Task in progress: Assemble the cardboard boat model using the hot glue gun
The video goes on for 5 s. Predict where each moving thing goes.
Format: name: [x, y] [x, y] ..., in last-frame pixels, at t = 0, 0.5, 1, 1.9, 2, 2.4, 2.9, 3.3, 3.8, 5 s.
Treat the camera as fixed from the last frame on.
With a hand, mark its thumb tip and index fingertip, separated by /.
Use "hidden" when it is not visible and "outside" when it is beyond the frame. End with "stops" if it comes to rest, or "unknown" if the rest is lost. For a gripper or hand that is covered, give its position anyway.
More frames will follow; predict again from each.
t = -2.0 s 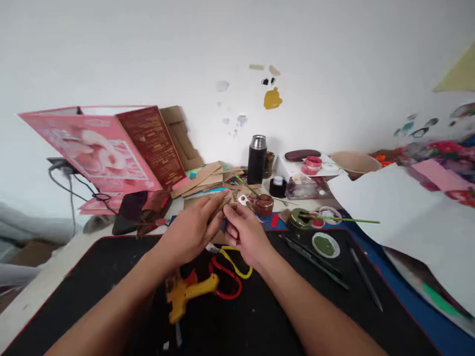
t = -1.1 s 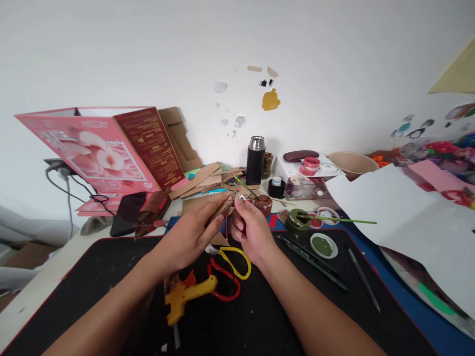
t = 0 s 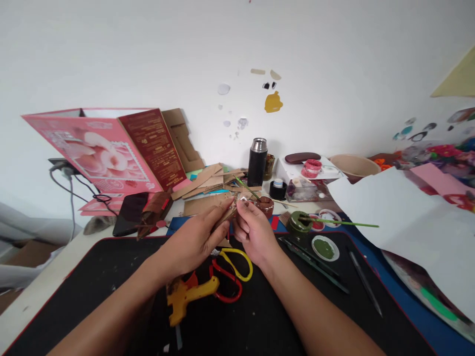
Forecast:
cardboard boat model: [226, 215] [220, 209] [217, 210] [220, 213] [220, 213] [220, 217] [220, 214] stops
left hand: [229, 223]/[237, 199] [225, 216]/[229, 191] [222, 215]/[226, 191] [225, 217]/[232, 191] [227, 219]/[231, 190] [229, 223]/[233, 188] [224, 220]/[234, 189] [222, 219]/[233, 190] stops
right hand: [237, 199]/[243, 215] [246, 192]/[243, 212] [226, 205]/[231, 218] [226, 206]/[230, 220] [225, 207]/[231, 220] [226, 206]/[231, 219] [227, 206]/[233, 220] [227, 205]/[232, 220] [226, 205]/[231, 219] [225, 205]/[228, 219]

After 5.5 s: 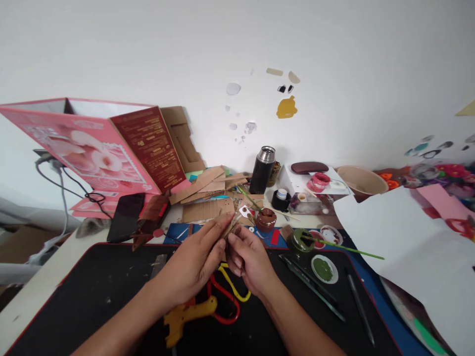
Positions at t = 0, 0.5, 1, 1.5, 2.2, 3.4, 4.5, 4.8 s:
cardboard boat model: [223, 235] [223, 237] [223, 238] [220, 240] [220, 240] [218, 240] [181, 271] [176, 269]
left hand: [223, 243]/[238, 214] [224, 243]/[239, 216] [227, 246]/[239, 215] [226, 246]/[234, 222] [228, 243]/[236, 222] [228, 240]/[234, 224] [207, 212]/[212, 227] [203, 213]/[202, 229]
right hand: [229, 233]/[230, 241] [229, 233]/[230, 241] [230, 233]/[231, 241] [230, 233]/[230, 242] [231, 231]/[231, 242] [231, 232]/[231, 243] [239, 222]/[237, 239] [238, 222]/[236, 241]

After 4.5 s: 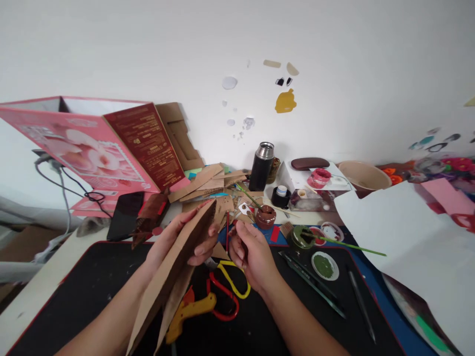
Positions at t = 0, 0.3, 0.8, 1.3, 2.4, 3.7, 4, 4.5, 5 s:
cardboard boat model: [177, 269] [172, 268] [176, 267] [200, 240] [204, 252] [203, 266] stops
thin red stick: [227, 227] [228, 225] [229, 222] [228, 224] [229, 237] [229, 241] stops
left hand: [203, 210]/[209, 225] [199, 211]/[198, 227] [199, 209]/[201, 223] [211, 228]/[217, 211] [225, 236]/[232, 222] stops

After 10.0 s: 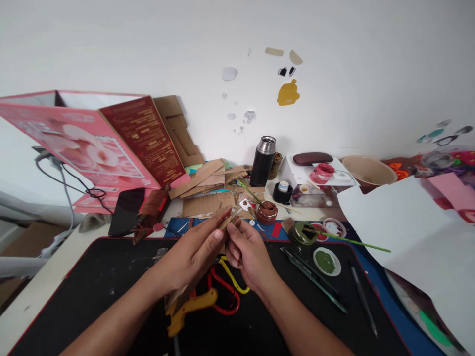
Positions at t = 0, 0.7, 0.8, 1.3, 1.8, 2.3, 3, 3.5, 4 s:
left hand: [222, 234]/[230, 210] [221, 223]/[227, 206] [220, 222]/[225, 204] [220, 221]/[224, 203] [221, 222]/[228, 206] [220, 220]/[226, 210] [227, 234]/[228, 213] stops

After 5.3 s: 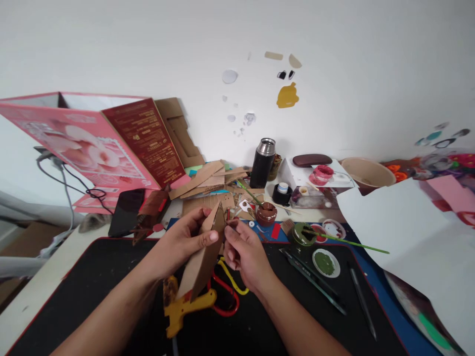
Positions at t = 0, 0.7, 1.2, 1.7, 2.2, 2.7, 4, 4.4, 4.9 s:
cardboard boat model: [203, 255] [206, 253] [209, 251] [210, 251] [209, 251] [208, 252] [207, 272] [201, 240] [200, 240]
left hand: [221, 230]/[219, 218] [218, 224]/[221, 222] [215, 228]/[218, 221] [214, 230]/[214, 223] [215, 230]/[214, 224] [213, 225]/[217, 220] [224, 239]/[227, 225] [203, 208]/[203, 208] [202, 214]/[203, 202]
right hand: [225, 224]/[224, 232] [225, 225]/[225, 230] [226, 225]/[225, 229] [226, 225]/[224, 231] [226, 225]/[223, 231] [226, 225]/[224, 232] [225, 224]/[224, 243] [226, 222]/[223, 241] [212, 236]/[212, 231]

